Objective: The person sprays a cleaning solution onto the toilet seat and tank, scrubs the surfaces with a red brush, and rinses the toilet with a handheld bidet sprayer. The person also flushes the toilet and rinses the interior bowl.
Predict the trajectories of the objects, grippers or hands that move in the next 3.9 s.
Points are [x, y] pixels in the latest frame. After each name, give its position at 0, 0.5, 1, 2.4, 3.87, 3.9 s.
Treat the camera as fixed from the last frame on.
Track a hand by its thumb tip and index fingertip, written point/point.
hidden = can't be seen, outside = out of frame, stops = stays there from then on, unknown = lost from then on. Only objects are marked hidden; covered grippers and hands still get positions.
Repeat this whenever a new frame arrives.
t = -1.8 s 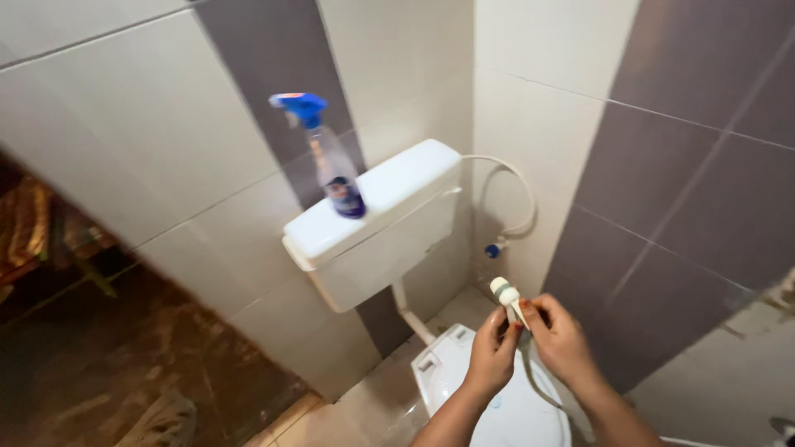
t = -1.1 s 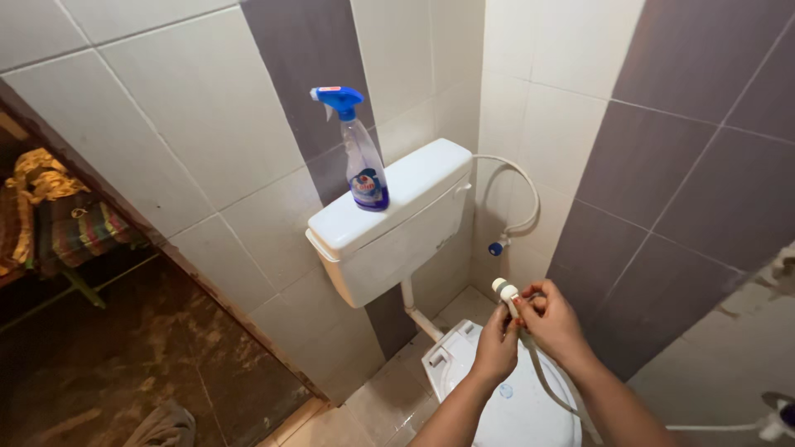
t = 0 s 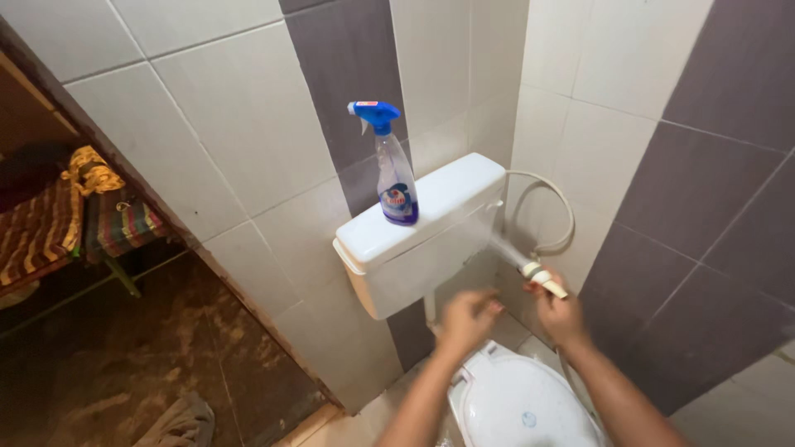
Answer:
clear spray bottle with blue trigger: [393, 169] [389, 165] [370, 210] [361, 432] outside outside
white handheld bidet sprayer: [542, 277] [534, 242] [555, 236] [539, 281] [488, 312] [490, 313]
left hand: [494, 304]/[488, 288] [425, 169]/[369, 157] [394, 212]/[358, 196] [390, 430]/[353, 425] outside outside
right hand: [532, 282]/[535, 266] [543, 234]/[525, 229] [566, 232]/[546, 222] [546, 282]/[523, 267] [492, 312]/[474, 301] [491, 314]/[473, 302]

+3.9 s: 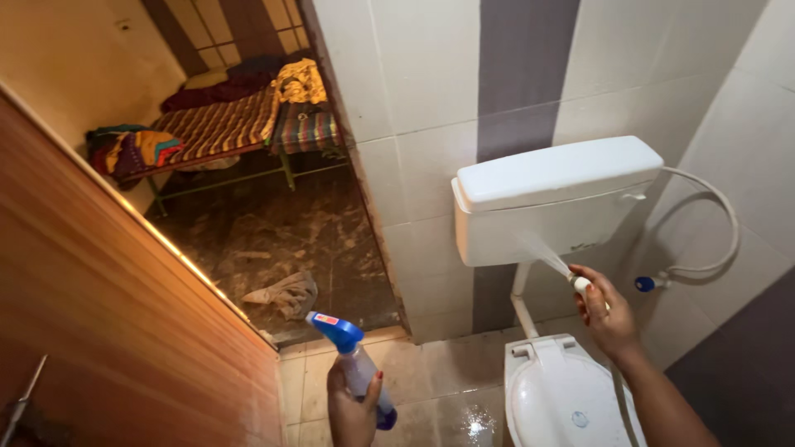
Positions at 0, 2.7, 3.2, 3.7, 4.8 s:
white handheld bidet sprayer: [584, 287] hidden hidden hidden [667, 353]

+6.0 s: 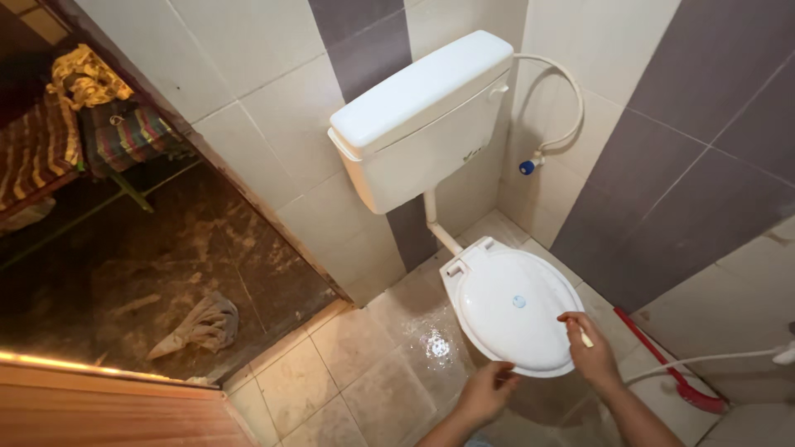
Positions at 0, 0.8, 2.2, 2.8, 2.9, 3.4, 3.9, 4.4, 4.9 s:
white handheld bidet sprayer: [583, 335] [561, 358] outside [545, 427] [536, 417] [536, 433] [547, 442] [579, 442] [539, 370]
left hand: [515, 380]/[509, 367] [508, 392]/[502, 380] outside outside outside/[518, 442] outside/[510, 438] outside/[507, 439] outside/[506, 431] [521, 426]/[516, 393]
right hand: [571, 323]/[561, 322] [550, 344]/[545, 343] [596, 440]/[591, 432] [532, 414]/[527, 407] [523, 403]/[518, 397] [524, 421]/[521, 414] [537, 430]/[535, 424] [570, 427]/[567, 422] [523, 353]/[511, 348]

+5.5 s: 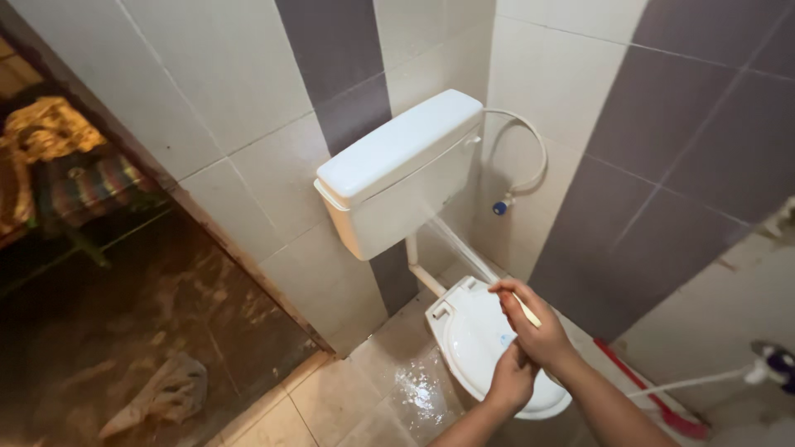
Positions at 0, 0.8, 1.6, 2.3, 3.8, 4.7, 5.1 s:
white handheld bidet sprayer: [524, 309] [420, 213] [457, 183] [469, 228] [481, 265] [502, 285] [510, 292]
left hand: [540, 356]/[541, 334] [450, 260]/[450, 252] [471, 261]/[458, 241] [491, 290]/[476, 274] [479, 329]/[465, 317] [489, 366]/[477, 356] [497, 372]/[485, 363]
right hand: [505, 298]/[493, 293] [403, 207]/[393, 212] [440, 172]/[431, 173] [454, 224]/[444, 227] [470, 263]/[463, 266] [489, 281]/[481, 287] [497, 289]/[491, 296]

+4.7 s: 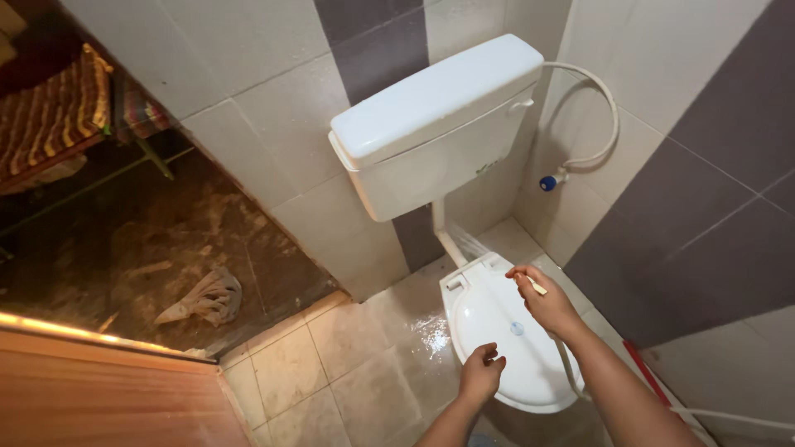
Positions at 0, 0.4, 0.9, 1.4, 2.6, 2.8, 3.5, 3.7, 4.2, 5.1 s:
white handheld bidet sprayer: [533, 284] [540, 295] [550, 311] [584, 355] outside outside outside outside outside [581, 420]
white toilet lid: [515, 330] [515, 330] [515, 330] [515, 330] [502, 340] [504, 338] [501, 337] [506, 337] [507, 243] [463, 227]
left hand: [503, 359]/[493, 345] [511, 367]/[502, 353] [513, 385]/[502, 372] [519, 401]/[509, 383] [539, 428]/[552, 414] [547, 412]/[555, 401] [552, 430]/[567, 413] [555, 430]/[572, 411] [469, 260]/[474, 247] [480, 283]/[471, 255]
right hand: [517, 278]/[508, 281] [525, 289]/[517, 294] [536, 302]/[528, 305] [568, 343]/[559, 344] outside outside outside outside [606, 430]/[596, 425] [563, 407]/[557, 403]

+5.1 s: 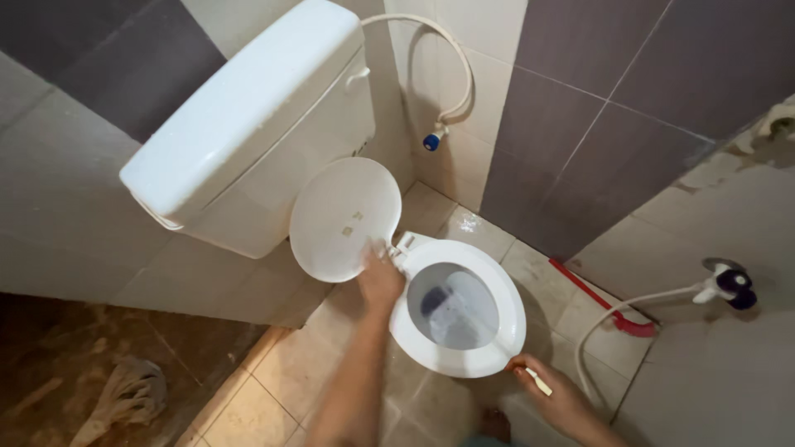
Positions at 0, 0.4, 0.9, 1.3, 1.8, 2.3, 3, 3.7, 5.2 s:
white handheld bidet sprayer: [537, 380] [544, 382] [540, 343] [539, 347] [555, 357] [547, 358] [546, 373] [552, 397] [555, 358]
left hand: [399, 269]/[379, 243] [460, 284]/[465, 286] [453, 237]/[452, 241] [369, 113]/[366, 90] [372, 110]/[369, 92] [449, 326]/[430, 301] [585, 425]/[586, 401] outside/[589, 442] [584, 394]/[586, 388]
right hand: [516, 375]/[510, 370] [524, 370]/[509, 363] [518, 332]/[505, 330] [518, 333]/[508, 332] [537, 343]/[526, 348] [531, 357]/[527, 352] [523, 366]/[514, 369] [534, 386]/[531, 378] [539, 353]/[530, 348]

